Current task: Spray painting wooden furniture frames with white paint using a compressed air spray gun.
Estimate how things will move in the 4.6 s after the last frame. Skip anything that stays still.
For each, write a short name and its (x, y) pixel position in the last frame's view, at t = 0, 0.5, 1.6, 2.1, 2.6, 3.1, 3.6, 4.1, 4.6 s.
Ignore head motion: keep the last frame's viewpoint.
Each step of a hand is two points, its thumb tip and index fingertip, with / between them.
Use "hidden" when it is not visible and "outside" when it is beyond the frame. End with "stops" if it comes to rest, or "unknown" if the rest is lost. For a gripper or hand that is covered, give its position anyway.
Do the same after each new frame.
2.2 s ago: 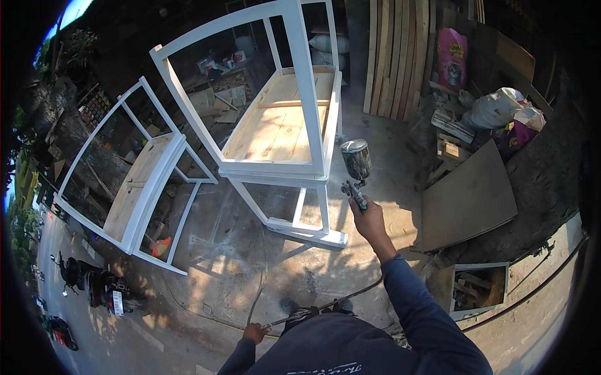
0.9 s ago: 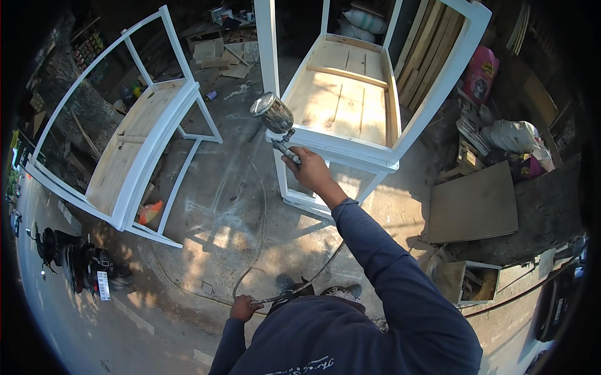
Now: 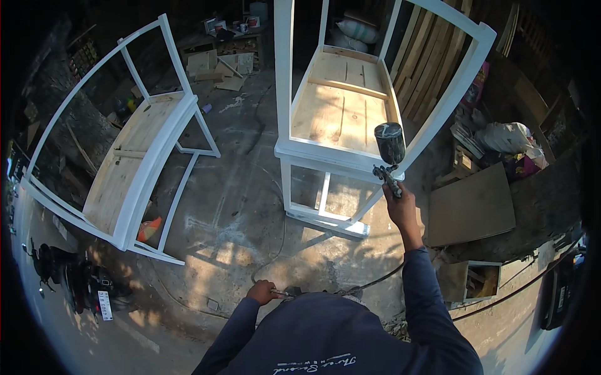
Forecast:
metal spray gun with paint cup: (389, 164) (321, 102) (353, 126) (354, 199) (376, 200) (383, 198) (364, 172) (394, 6) (379, 56)
long dark air hose: (371, 283) (327, 259) (342, 279) (357, 299) (349, 309) (357, 305) (354, 292) (360, 224) (404, 223)
left hand: (282, 299)/(273, 293) (263, 315)/(255, 313) (259, 311)/(251, 308) (271, 301)/(266, 299) (352, 273)/(353, 266) (365, 260)/(369, 250) (371, 225)/(373, 210) (338, 262)/(338, 252) (337, 223)/(332, 221)
right hand: (385, 187)/(389, 186) (309, 128)/(314, 130) (344, 154)/(342, 163) (368, 230)/(352, 228) (377, 230)/(358, 230) (377, 235)/(363, 241) (349, 215)/(346, 224) (375, 25)/(365, 49) (373, 81)/(366, 98)

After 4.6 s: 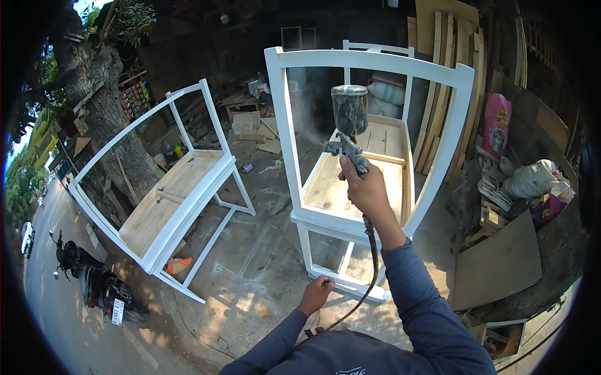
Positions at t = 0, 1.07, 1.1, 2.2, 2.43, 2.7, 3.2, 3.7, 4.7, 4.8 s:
metal spray gun with paint cup: (348, 134) (333, 104) (335, 92) (320, 214) (317, 169) (283, 56) (271, 115) (298, 226) (467, 117) (505, 140)
long dark air hose: (371, 286) (365, 247) (365, 242) (318, 327) (286, 309) (267, 256) (256, 284) (269, 328) (313, 296) (326, 304)
left hand: (333, 284)/(330, 282) (369, 263)/(362, 253) (371, 265)/(366, 258) (243, 339)/(238, 334) (234, 326)/(232, 323) (239, 303)/(239, 299) (229, 300)/(228, 296) (223, 314)/(222, 307) (258, 313)/(259, 308) (262, 315)/(263, 310)
right hand: (340, 160)/(342, 174) (327, 137)/(329, 143) (327, 121)/(329, 128) (313, 230)/(320, 232) (301, 191)/(308, 195) (266, 88)/(281, 103) (256, 143)/(270, 149) (284, 243)/(295, 244) (437, 133)/(425, 155) (471, 144)/(459, 166)

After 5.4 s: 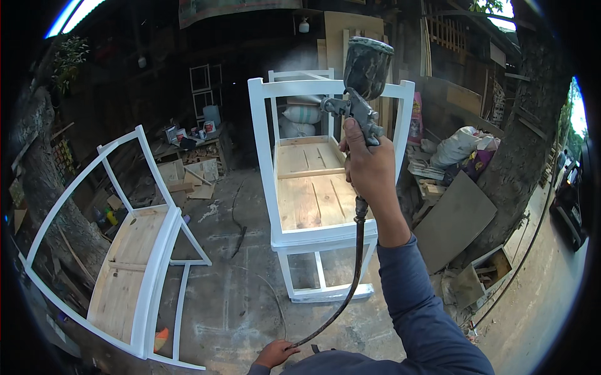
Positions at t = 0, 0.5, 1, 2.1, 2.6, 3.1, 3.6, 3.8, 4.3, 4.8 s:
metal spray gun with paint cup: (359, 96) (411, 100) (458, 132) (455, 118) (416, 235) (417, 260) (461, 240) (455, 230) (433, 206) (413, 198)
long dark air hose: (348, 296) (378, 294) (411, 284) (393, 271) (376, 330) (415, 311) (464, 276) (453, 263) (457, 224) (441, 209)
left hand: (299, 351)/(295, 349) (313, 345)/(309, 342) (329, 339)/(320, 341) (322, 339)/(316, 340) (263, 355)/(257, 349) outside (378, 341)/(371, 340) (405, 284)/(403, 287) (426, 209)/(425, 222) (410, 208)/(414, 217)
right hand: (349, 121)/(346, 147) (400, 120)/(398, 142) (449, 148)/(446, 160) (442, 129)/(438, 138) (407, 246)/(407, 256) (416, 275)/(409, 284) (466, 253)/(461, 260) (461, 241)/(458, 249) (444, 213)/(443, 218) (427, 199)/(425, 200)

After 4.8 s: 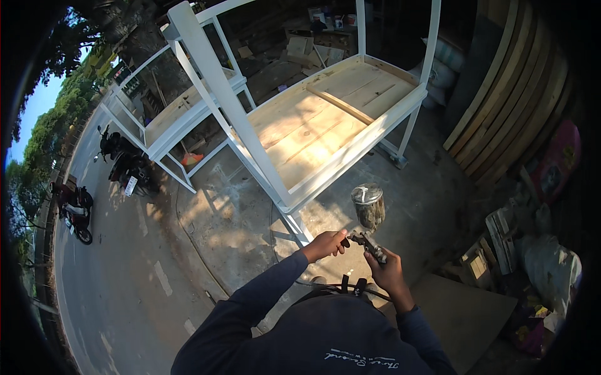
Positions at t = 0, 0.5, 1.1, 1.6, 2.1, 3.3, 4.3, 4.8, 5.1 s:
metal spray gun with paint cup: (367, 230) (341, 234) (324, 258) (313, 213) (316, 233) (189, 94) (360, 210) (398, 189) (348, 220)
long dark air hose: (362, 289) (364, 312) (282, 320) (286, 314) (294, 325) (311, 274) (326, 303) (351, 281) (332, 286)
left hand: (345, 233)/(344, 248) (311, 243)/(323, 238) (299, 249)/(309, 260) (266, 312)/(261, 311) (265, 329)/(262, 326) (272, 317)/(271, 312) (288, 290)/(289, 292) (262, 331)/(261, 330) (274, 308)/(273, 308)
right hand: (368, 254)/(371, 253) (342, 257)/(340, 267) (312, 289)/(317, 287) (298, 244)/(305, 240) (304, 252)/(310, 253) (181, 177)/(228, 173) (343, 225)/(344, 235) (380, 203)/(377, 213) (344, 237)/(340, 249)

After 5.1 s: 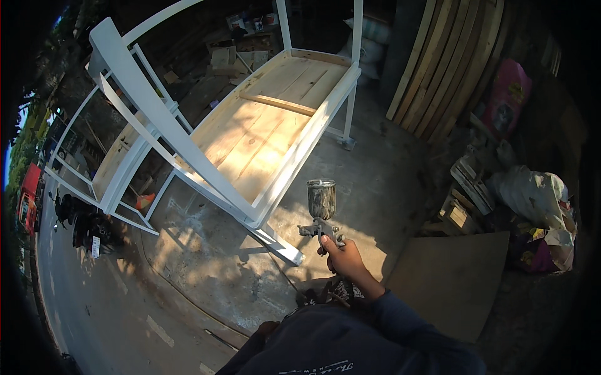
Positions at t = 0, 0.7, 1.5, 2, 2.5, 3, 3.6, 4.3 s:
metal spray gun with paint cup: (321, 217) (388, 85) (390, 93) (349, 172) (346, 172) (313, 214) (387, 86) (387, 82)
long dark air hose: (330, 287) (364, 168) (379, 162) (336, 237) (324, 283) (305, 281) (364, 168) (381, 143)
left hand: (277, 325)/(276, 325) (274, 309)/(278, 312) (269, 297)/(271, 297) (247, 306)/(251, 308) (249, 325)/(252, 325) (265, 328)/(263, 325) (277, 298)/(279, 298) (304, 262)/(305, 263)
right hand: (323, 235)/(323, 248) (379, 90)/(377, 100) (379, 95)/(376, 107) (341, 193)/(339, 208) (330, 197)/(330, 207) (313, 238)/(317, 242) (376, 92)/(375, 102) (380, 88)/(380, 95)

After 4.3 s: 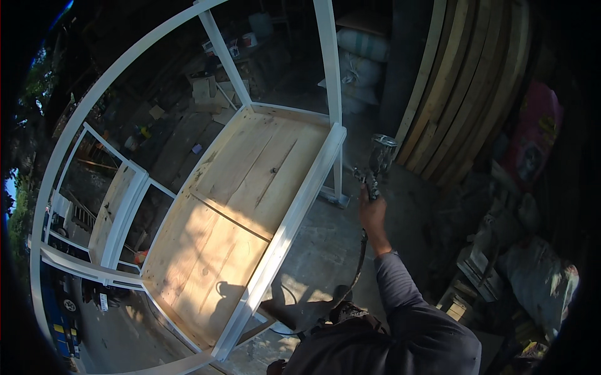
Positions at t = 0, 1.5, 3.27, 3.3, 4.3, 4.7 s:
metal spray gun with paint cup: (376, 169) (355, 251) (466, 160) (452, 152) (467, 335) (460, 285)
long dark air hose: (355, 279) (339, 358) (357, 344) (357, 345) outside (377, 369)
left hand: (282, 357)/(284, 354) outside (299, 357)/(294, 354) (300, 359)/(296, 356) outside outside
right hand: (364, 185)/(364, 192) (339, 276)/(344, 270) (448, 186)/(439, 173) (441, 186)/(435, 163) (468, 356)/(446, 340) (471, 316)/(442, 307)

